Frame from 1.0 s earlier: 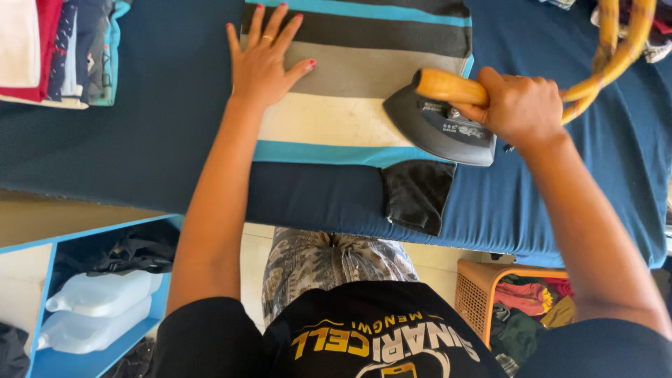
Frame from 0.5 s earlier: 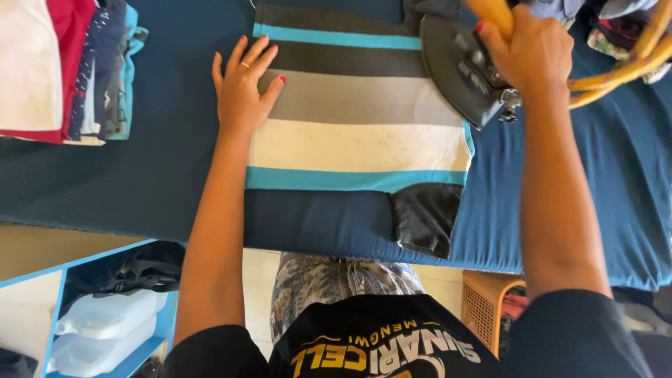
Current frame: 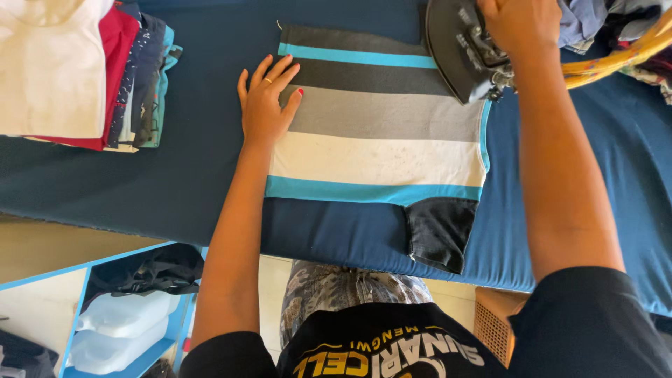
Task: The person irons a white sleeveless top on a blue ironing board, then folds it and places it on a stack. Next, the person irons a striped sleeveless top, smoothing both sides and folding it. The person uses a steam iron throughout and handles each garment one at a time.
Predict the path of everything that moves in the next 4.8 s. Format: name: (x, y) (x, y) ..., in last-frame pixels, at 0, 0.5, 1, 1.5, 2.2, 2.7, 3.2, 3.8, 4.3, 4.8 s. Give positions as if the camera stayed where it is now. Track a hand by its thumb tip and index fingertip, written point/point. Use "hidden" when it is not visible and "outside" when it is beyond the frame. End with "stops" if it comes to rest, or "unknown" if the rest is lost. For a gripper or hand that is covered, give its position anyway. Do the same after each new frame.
steam iron with wooden handle: (478, 67) (467, 52) (483, 107) (440, 92) (409, 135) (384, 170) (483, 205) (482, 183) (480, 125) (480, 116)
left hand: (299, 92)/(298, 67) (300, 91)/(299, 67) (300, 92)/(302, 70) (295, 87)/(292, 63) (255, 70)/(254, 44) (300, 89)/(292, 68) (337, 108)/(343, 79) (334, 95)/(315, 65) (290, 88)/(282, 52) (284, 82)/(272, 51)

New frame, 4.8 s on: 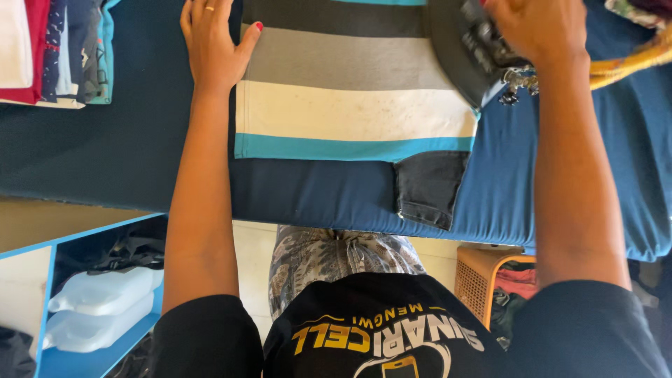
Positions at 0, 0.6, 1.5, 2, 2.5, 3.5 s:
steam iron with wooden handle: (469, 64) (470, 52) (462, 9) (462, 13) (451, 38) (355, 5)
left hand: (254, 27)/outside outside outside (255, 31)/(254, 3) (259, 22)/outside (256, 24)/(246, 35)

